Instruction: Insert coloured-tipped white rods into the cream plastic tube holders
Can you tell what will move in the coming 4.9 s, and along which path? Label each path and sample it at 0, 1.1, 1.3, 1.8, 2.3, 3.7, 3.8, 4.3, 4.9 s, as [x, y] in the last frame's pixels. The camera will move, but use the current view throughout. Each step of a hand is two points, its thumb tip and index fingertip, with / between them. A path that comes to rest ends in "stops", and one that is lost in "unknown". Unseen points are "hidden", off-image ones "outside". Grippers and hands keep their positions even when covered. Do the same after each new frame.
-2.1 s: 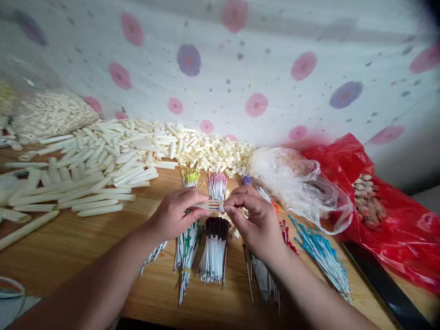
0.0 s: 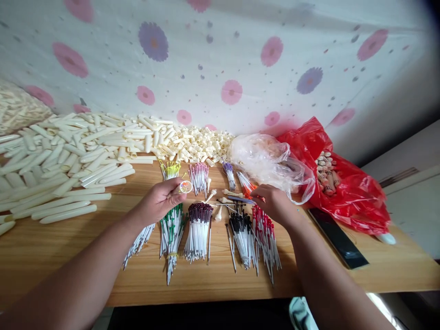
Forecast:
cream slotted tube holder: [184, 188] [187, 194] [188, 193] [189, 196] [192, 193] [142, 167] [141, 167] [135, 168] [139, 167]
blue metal tweezers: [243, 200] [260, 186] [231, 193] [226, 194] [229, 196] [258, 206] stops
left hand: [186, 197]/[188, 194] [189, 201]/[195, 198] [190, 200]/[192, 200] [192, 203]/[194, 198] [188, 197]/[201, 191] [160, 172]/[158, 175] [158, 171]/[157, 172] [154, 170]/[153, 174] [156, 168]/[154, 172]
right hand: [256, 196]/[252, 197] [258, 190]/[264, 188] [229, 199]/[231, 201] [224, 200]/[223, 201] [226, 201]/[226, 202] [260, 201]/[255, 203] [228, 199]/[225, 202] [154, 208]/[156, 211] [157, 208]/[160, 208]

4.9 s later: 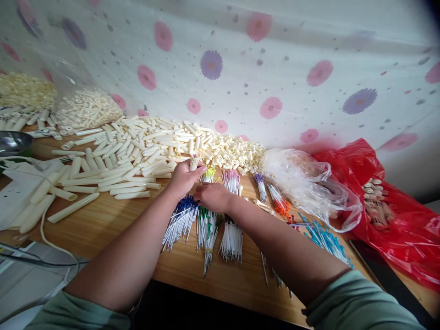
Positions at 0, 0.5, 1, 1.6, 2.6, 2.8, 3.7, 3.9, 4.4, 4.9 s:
cream slotted tube holder: [194, 164] [198, 167] [206, 175] [210, 184] [225, 186] [225, 186] [212, 173] [212, 172] [212, 172] [219, 183]
blue-tipped white rod: hidden [190, 198] [212, 190] [268, 181] [239, 184] [231, 184] hidden hidden hidden hidden
left hand: [207, 168]/[204, 171] [208, 175]/[205, 177] [220, 186]/[215, 192] [229, 186]/[224, 188] [230, 194]/[232, 184] [230, 192]/[231, 185] [219, 177]/[213, 181] [218, 176]/[213, 180] [217, 177]/[213, 180] [221, 193]/[218, 196]
right hand: [198, 203]/[199, 204] [207, 194]/[206, 198] [227, 183]/[224, 182] [275, 185]/[276, 186] [249, 191]/[246, 191] [245, 188]/[242, 191] [231, 196]/[227, 200] [222, 200]/[216, 204] [219, 200]/[216, 204] [231, 192]/[228, 198]

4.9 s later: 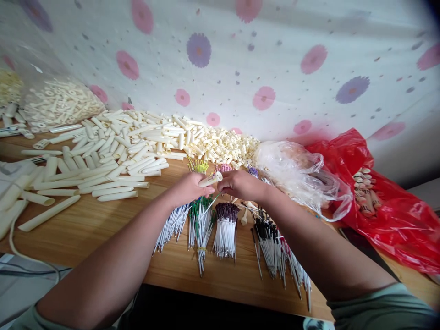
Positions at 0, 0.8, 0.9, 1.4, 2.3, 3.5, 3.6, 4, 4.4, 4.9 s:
cream slotted tube holder: [210, 180] [212, 182] [213, 184] [216, 192] [228, 192] [233, 190] [233, 189] [219, 188] [225, 199] [220, 191]
green-tipped white rod: [212, 204] [218, 202] [217, 203] [265, 199] [235, 192] [235, 190] [234, 190] hidden hidden hidden
left hand: [213, 190]/[210, 193] [229, 195]/[223, 201] [230, 196]/[224, 203] [228, 190]/[227, 193] [230, 199]/[236, 185] [230, 194]/[229, 184] [230, 193]/[229, 184] [229, 195]/[219, 196] [225, 207]/[220, 203] [227, 200]/[222, 200]
right hand: [224, 189]/[221, 195] [231, 196]/[230, 193] [232, 196]/[233, 198] [284, 216]/[281, 215] [248, 199]/[242, 196] [251, 194]/[246, 196] [250, 195]/[244, 195] [245, 201]/[237, 203] [242, 223]/[241, 228] [237, 233]/[236, 233]

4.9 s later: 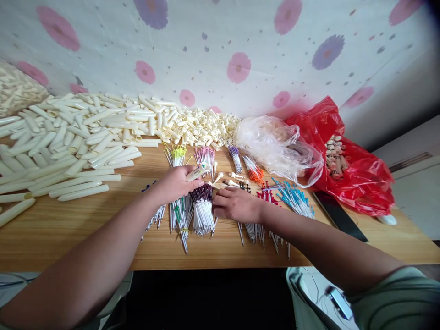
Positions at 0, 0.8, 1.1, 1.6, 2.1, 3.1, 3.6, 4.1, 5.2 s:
cream slotted tube holder: [195, 173] [196, 175] [190, 169] [188, 169] [187, 171] [198, 184] [204, 177] [209, 175] [253, 171]
brown-tipped white rod: [214, 222] [210, 180] [195, 195] [194, 193] [196, 193] hidden [205, 162] hidden hidden
left hand: [204, 182]/[198, 183] [210, 190]/[204, 198] [210, 182]/[205, 193] [211, 181]/[204, 192] [210, 184]/[206, 192] [210, 183]/[207, 184] [202, 180]/[210, 171] [205, 179]/[204, 167] [261, 182]/[256, 183]
right hand: [217, 212]/[217, 211] [224, 170]/[219, 165] [215, 181]/[208, 165] [211, 181]/[206, 178] [211, 182]/[212, 185] [221, 190]/[212, 188] [223, 179]/[217, 179] [226, 179]/[220, 181] [256, 195]/[254, 200]

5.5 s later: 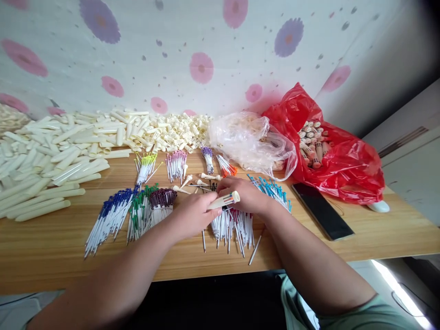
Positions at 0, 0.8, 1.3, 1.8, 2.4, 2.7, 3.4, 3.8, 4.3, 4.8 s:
cream slotted tube holder: [224, 201] [225, 209] [215, 193] [203, 184] [205, 189] [197, 195] [204, 192] [208, 186] [207, 186] [205, 178]
black-tipped white rod: hidden hidden [225, 202] [208, 204] [215, 197] [260, 186] [223, 188] [215, 183] hidden hidden
left hand: [220, 209]/[216, 213] [216, 215]/[212, 221] [219, 204]/[214, 212] [217, 194]/[213, 201] [218, 196]/[216, 202] [211, 190]/[211, 194] [212, 195]/[209, 185] [200, 188]/[206, 178] [202, 188]/[204, 179] [201, 184]/[203, 180]
right hand: [221, 198]/[220, 200] [223, 211]/[225, 216] [227, 194]/[223, 193] [226, 186]/[215, 176] [220, 186]/[223, 185] [288, 187]/[292, 181] [236, 204]/[234, 195] [231, 188]/[220, 180] [225, 185]/[222, 189] [268, 174]/[265, 171]

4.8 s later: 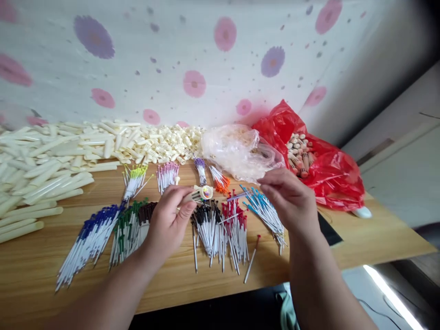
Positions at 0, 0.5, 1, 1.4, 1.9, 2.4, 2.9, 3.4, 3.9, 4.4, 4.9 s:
cream slotted tube holder: [198, 194] [194, 199] [193, 206] [185, 205] [186, 208] [182, 216] [184, 218] [193, 211] [200, 213] [201, 209] [204, 204]
red-tipped white rod: [228, 219] [228, 219] [209, 230] [199, 225] [202, 221] [200, 224] [197, 230] [198, 216] hidden hidden hidden
left hand: [195, 201]/[197, 196] [203, 208]/[203, 207] [209, 211]/[209, 218] [206, 210]/[205, 223] [208, 208]/[208, 219] [198, 203]/[196, 212] [197, 204]/[194, 213] [201, 217]/[198, 200] [192, 219]/[199, 200] [195, 217]/[203, 203] [199, 210]/[203, 200]
right hand: [261, 189]/[258, 186] [248, 211]/[243, 212] [230, 209]/[221, 214] [212, 205]/[208, 194] [214, 204]/[214, 204] unknown

